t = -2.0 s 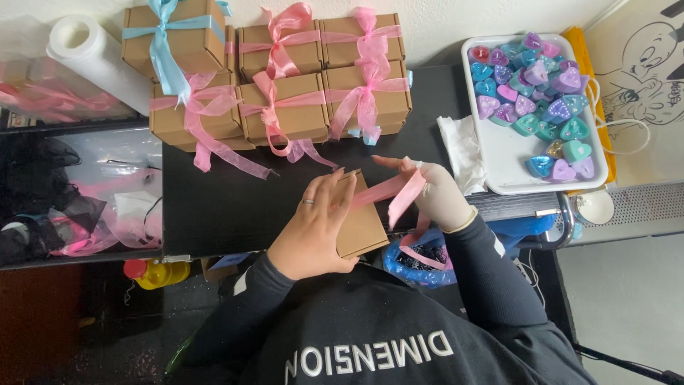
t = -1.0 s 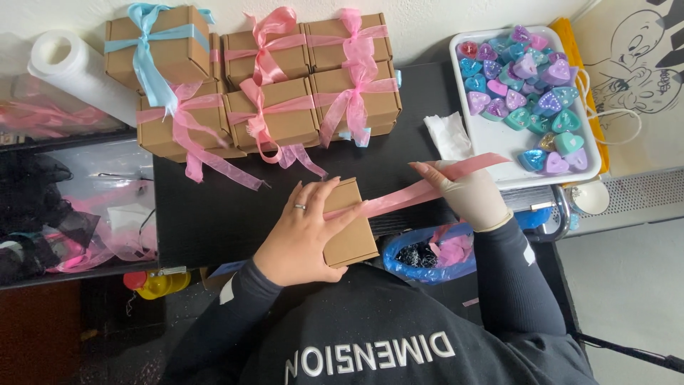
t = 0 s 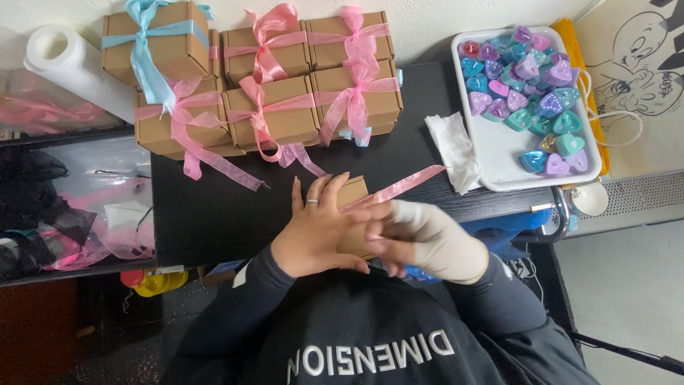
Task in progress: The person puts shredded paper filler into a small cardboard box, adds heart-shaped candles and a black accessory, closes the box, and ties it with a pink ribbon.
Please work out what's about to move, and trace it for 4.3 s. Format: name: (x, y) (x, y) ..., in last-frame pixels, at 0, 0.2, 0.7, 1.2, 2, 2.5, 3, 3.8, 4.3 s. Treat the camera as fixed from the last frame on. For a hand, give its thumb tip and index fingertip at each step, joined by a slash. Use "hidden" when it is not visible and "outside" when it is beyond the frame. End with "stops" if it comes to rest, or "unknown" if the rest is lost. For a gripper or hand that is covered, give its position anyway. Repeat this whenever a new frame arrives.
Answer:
small cardboard box: (348, 217) (352, 207) (354, 223) (356, 221) (361, 224) (361, 226) (362, 218) (383, 201) (383, 197)
pink satin ribbon: (379, 197) (383, 196) (363, 221) (365, 219) (366, 218) (365, 219) (365, 212) (377, 198) (373, 201)
left hand: (365, 278)/(377, 200) (372, 255)/(380, 201) (369, 227)/(381, 204) (360, 213)/(363, 183) (353, 219)/(363, 197) (352, 220)/(357, 200) (351, 213)/(350, 204) (351, 212)/(355, 190) (349, 205)/(355, 180)
right hand: (376, 248)/(356, 217) (320, 265)/(303, 245) (377, 202)/(375, 192) (367, 199)/(361, 168) (377, 184)/(364, 174) (378, 201)/(376, 181) (375, 190)/(387, 194) (390, 160)/(401, 157) (410, 221)/(411, 178)

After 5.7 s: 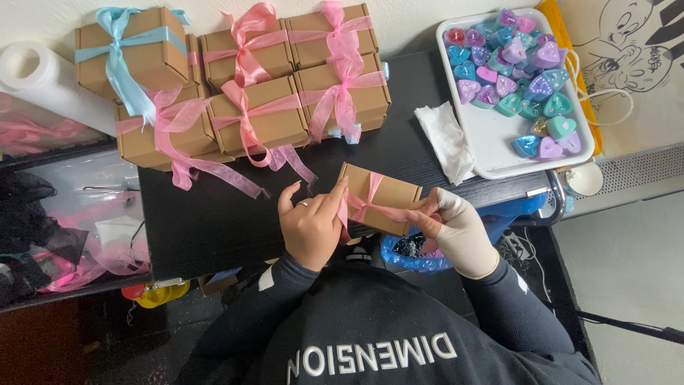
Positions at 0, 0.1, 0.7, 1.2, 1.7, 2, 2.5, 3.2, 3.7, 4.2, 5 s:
small cardboard box: (378, 200) (374, 197) (373, 197) (368, 202) (381, 210) (410, 209) (405, 220) (352, 238) (346, 251) (340, 253) (339, 213)
pink satin ribbon: (369, 205) (366, 202) (366, 203) (360, 209) (373, 218) (402, 221) (398, 233) (343, 248) (333, 256) (328, 259) (343, 212)
left hand: (331, 202)/(344, 178) (329, 201)/(342, 177) (337, 198)/(339, 186) (323, 201)/(328, 195) (322, 213)/(326, 198) (302, 246)/(320, 243) (321, 244)/(335, 245) (310, 220)/(340, 212) (301, 213)/(336, 220) (302, 219)/(331, 227) (335, 203)/(310, 181)
right hand: (411, 214)/(426, 221) (415, 211)/(429, 220) (416, 204)/(429, 219) (406, 212)/(421, 224) (427, 211)/(447, 218) (459, 205)/(483, 212) (455, 211)/(480, 214) (411, 230)/(411, 228) (409, 252)/(375, 238) (391, 256)/(392, 255) (373, 210)/(377, 222)

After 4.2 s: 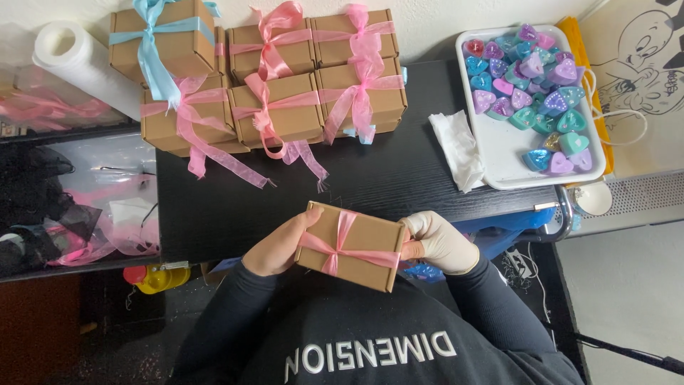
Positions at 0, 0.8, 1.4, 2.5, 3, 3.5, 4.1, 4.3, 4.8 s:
small cardboard box: (349, 246) (351, 208) (353, 210) (350, 204) (357, 203) (361, 206) (362, 207) (362, 207) (366, 202)
pink satin ribbon: (337, 251) (355, 206) (365, 208) (339, 198) (344, 196) (354, 192) (363, 198) (362, 198) (377, 210)
left hand: (315, 210)/(341, 221) (348, 197)/(324, 175) (366, 240)/(359, 224) (257, 177)/(234, 182) (349, 208)/(337, 191) (346, 206)/(354, 186) (358, 202)/(349, 172) (358, 198)/(348, 172) (360, 191)/(360, 177)
right hand: (400, 253)/(401, 252) (385, 206)/(387, 219) (390, 192)/(382, 216) (391, 204)/(376, 219) (393, 209)/(382, 223) (404, 217)/(400, 223) (358, 235)/(374, 211) (352, 228)/(369, 209) (406, 268)/(411, 256)

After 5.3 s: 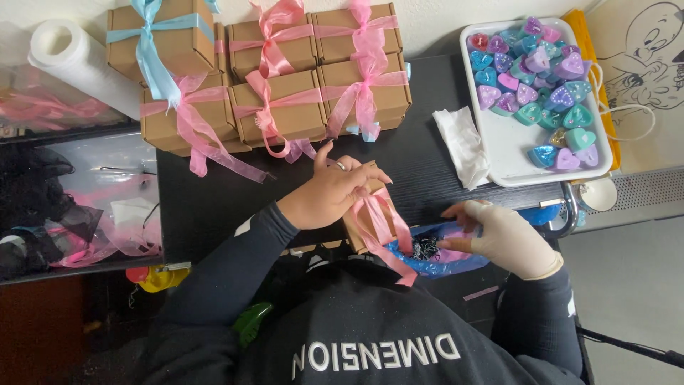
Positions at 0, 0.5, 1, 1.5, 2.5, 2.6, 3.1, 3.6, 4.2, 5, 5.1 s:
pink satin ribbon: (377, 214) (369, 219) (359, 210) (364, 216) (353, 208) (353, 207) (351, 206) stops
left hand: (365, 193)/(386, 183) (372, 236)/(397, 189) (351, 233)/(327, 222) (322, 232)/(313, 214) (319, 216)/(310, 219) (332, 226)/(326, 227) (333, 235)/(323, 233) (298, 210)/(314, 195) (288, 210)/(311, 225) (301, 190)/(312, 200) (310, 195)/(322, 198)
right hand: (438, 245)/(446, 223) (380, 228)/(395, 210) (389, 224)/(388, 206) (386, 214)/(382, 204) (374, 220)/(365, 214) (372, 220)/(362, 211) stops

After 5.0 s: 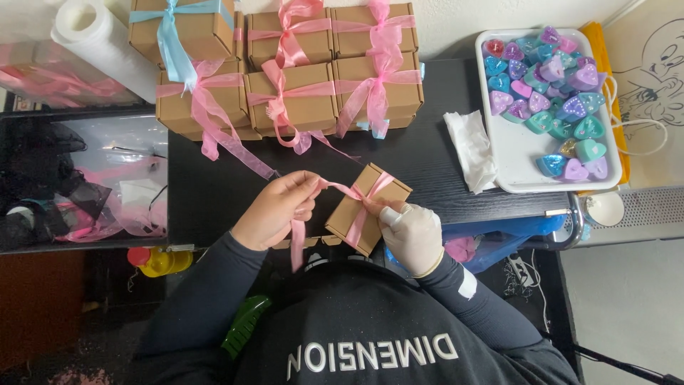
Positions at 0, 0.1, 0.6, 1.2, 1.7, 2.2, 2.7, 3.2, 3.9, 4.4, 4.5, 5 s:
small cardboard box: (368, 209) (368, 208) (375, 210) (377, 210) (375, 212) (377, 211) (377, 217) (381, 228) (369, 218) (368, 216) (368, 215) (383, 211)
pink satin ribbon: (359, 199) (359, 199) (377, 200) (380, 206) (382, 209) (377, 210) (379, 216) (382, 221) (382, 219) (366, 211) (366, 212) (378, 210)
left hand: (313, 181)/(324, 191) (323, 186)/(334, 189) (366, 208)/(381, 198) (372, 211)/(384, 206) (375, 213)/(376, 206) (375, 214)/(383, 193) (377, 215)/(384, 210) (377, 220)/(386, 213) (372, 221)/(374, 205) (326, 200)/(310, 180) (326, 201)/(307, 182) (344, 222)/(340, 213)
right hand: (382, 214)/(370, 204) (382, 213)/(370, 204) (389, 214)/(385, 209) (395, 203)/(401, 189) (422, 197)/(415, 176) (374, 223)/(384, 198) (390, 226)/(408, 203) (384, 221)/(400, 206) (402, 221)/(404, 219) (419, 218)/(426, 226) (419, 220)/(427, 227) (426, 199)/(430, 196)

